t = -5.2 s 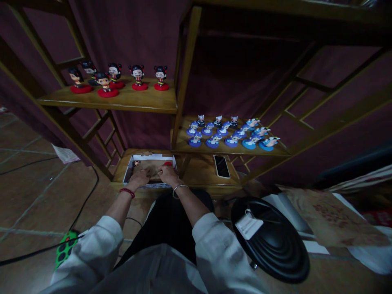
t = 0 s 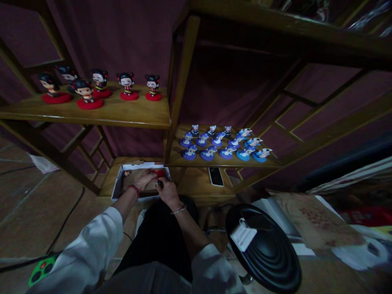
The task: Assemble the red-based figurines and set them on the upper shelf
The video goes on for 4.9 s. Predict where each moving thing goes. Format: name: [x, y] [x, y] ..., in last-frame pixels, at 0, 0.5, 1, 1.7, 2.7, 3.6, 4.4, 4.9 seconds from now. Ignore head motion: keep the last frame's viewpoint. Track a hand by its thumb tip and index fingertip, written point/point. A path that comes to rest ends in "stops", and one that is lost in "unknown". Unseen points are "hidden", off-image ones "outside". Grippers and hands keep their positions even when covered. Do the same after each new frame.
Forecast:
small black-haired figurine: [160, 185] [170, 187] [178, 192] [190, 195] [192, 197] stops
round red base: [156, 176] [157, 183] [166, 191] [179, 198] [181, 199] stops
left hand: [156, 167]/[158, 167] [156, 186]/[158, 185] [165, 194]/[168, 188] [179, 203]/[182, 190] [183, 204]/[185, 193] [185, 205]/[186, 199] [184, 204]/[184, 202] [183, 205]/[186, 196]
right hand: [158, 185]/[157, 180] [167, 188]/[167, 180] [176, 195]/[177, 186] [192, 199]/[191, 188] [192, 201]/[193, 190] [190, 201]/[192, 191] [189, 203]/[190, 192] [192, 202]/[193, 193]

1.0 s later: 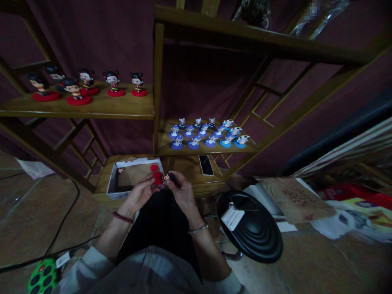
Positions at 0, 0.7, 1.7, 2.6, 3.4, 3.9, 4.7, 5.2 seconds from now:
small black-haired figurine: [168, 178] [178, 179] [180, 180] [180, 180] [179, 182] [181, 181] [184, 181] [184, 183]
round red base: [157, 178] [168, 181] [171, 182] [171, 183] [170, 184] [172, 183] [175, 183] [176, 185]
left hand: [157, 180]/[160, 176] [169, 185]/[171, 174] [172, 185]/[174, 177] [174, 185]/[175, 182] [172, 184]/[173, 185] [172, 186]/[175, 180] [176, 187]/[178, 179] [177, 188]/[179, 180]
right hand: [167, 180]/[168, 173] [180, 181]/[180, 173] [180, 183]/[181, 175] [179, 183]/[180, 175] [177, 185]/[178, 176] [179, 183]/[181, 176] [183, 185]/[184, 178] [184, 187]/[185, 179]

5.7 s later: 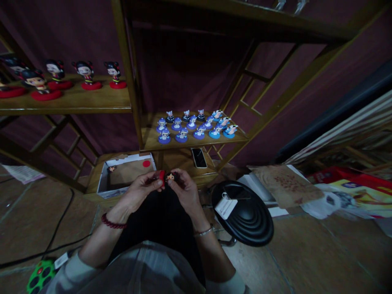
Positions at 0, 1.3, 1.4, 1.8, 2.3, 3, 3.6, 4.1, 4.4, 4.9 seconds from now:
small black-haired figurine: [170, 177] [169, 184] [168, 183] [167, 184] [166, 179] [158, 172] [150, 170] [137, 162] [119, 149] [87, 123]
round red base: [162, 179] [161, 185] [160, 184] [160, 186] [159, 182] [154, 178] [149, 178] [136, 170] [119, 159] [89, 134]
left hand: [164, 181]/[166, 176] [163, 184]/[164, 187] [163, 185]/[164, 187] [161, 184]/[162, 190] [160, 181]/[165, 182] [153, 178]/[159, 171] [144, 176]/[151, 169] [128, 168]/[138, 161] [108, 155]/[120, 150] [72, 132]/[80, 128]
right hand: [169, 181]/[171, 173] [169, 185]/[166, 178] [168, 186]/[165, 178] [167, 187]/[164, 179] [166, 182]/[163, 173] [160, 179]/[158, 162] [148, 183]/[148, 163] [135, 177]/[134, 156] [118, 165]/[118, 143] [83, 141]/[86, 114]

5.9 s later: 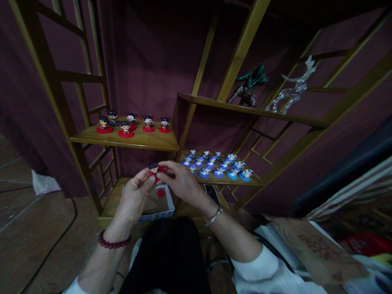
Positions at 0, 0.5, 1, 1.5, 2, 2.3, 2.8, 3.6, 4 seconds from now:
small black-haired figurine: [154, 169] [165, 176] [176, 182] [195, 192] [202, 199] [199, 199] [197, 199] [181, 181] [166, 161]
round red base: [156, 175] [160, 181] [172, 186] [189, 193] [196, 197] [192, 198] [190, 199] [178, 188] [164, 169]
left hand: [158, 176]/[156, 169] [166, 185]/[160, 170] [174, 191]/[172, 180] [190, 198]/[188, 186] [198, 203]/[195, 192] [196, 203]/[195, 194] [193, 204]/[191, 194] [176, 187]/[176, 176] [162, 169]/[160, 159]
right hand: [158, 174]/[155, 166] [162, 181]/[159, 171] [174, 186]/[171, 178] [191, 194]/[189, 189] [199, 201]/[195, 197] [196, 201]/[192, 196] [194, 201]/[189, 195] [179, 193]/[178, 175] [163, 176]/[163, 165]

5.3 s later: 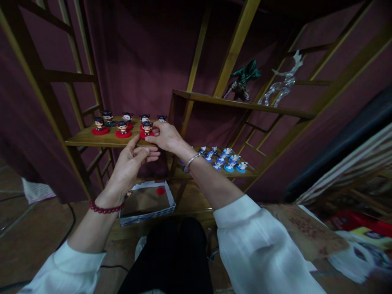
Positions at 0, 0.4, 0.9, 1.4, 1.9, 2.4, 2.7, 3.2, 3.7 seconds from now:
left hand: [151, 148]/[141, 134] [149, 147]/[142, 134] [150, 145]/[139, 134] [147, 146]/[138, 135] [148, 147]/[138, 135] [150, 151]/[138, 133] [146, 157]/[143, 144] [146, 184]/[150, 181] unknown
right hand: [146, 138]/[149, 133] [145, 138]/[147, 134] [145, 137]/[147, 134] [146, 136]/[147, 132] [145, 136]/[147, 132] [150, 136]/[150, 128] [155, 140]/[150, 133] [151, 176]/[144, 175] [155, 205]/[150, 207]

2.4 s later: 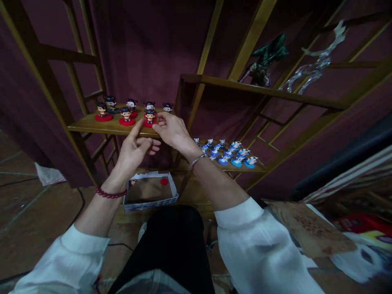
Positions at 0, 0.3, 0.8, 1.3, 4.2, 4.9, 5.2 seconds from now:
small black-haired figurine: [132, 182] [132, 182] [132, 182] [132, 182] hidden [149, 184] [149, 182]
round red base: [164, 181] [164, 181] [164, 181] [164, 181] [159, 191] [158, 189] [159, 188]
left hand: [154, 140]/[142, 121] [149, 145]/[146, 132] [149, 174]/[153, 171] unknown
right hand: [154, 125]/[154, 117] [159, 129]/[155, 121] [155, 166]/[148, 165] [158, 195]/[153, 196] [159, 191]/[161, 189] [160, 189]/[157, 186] [161, 188]/[159, 185]

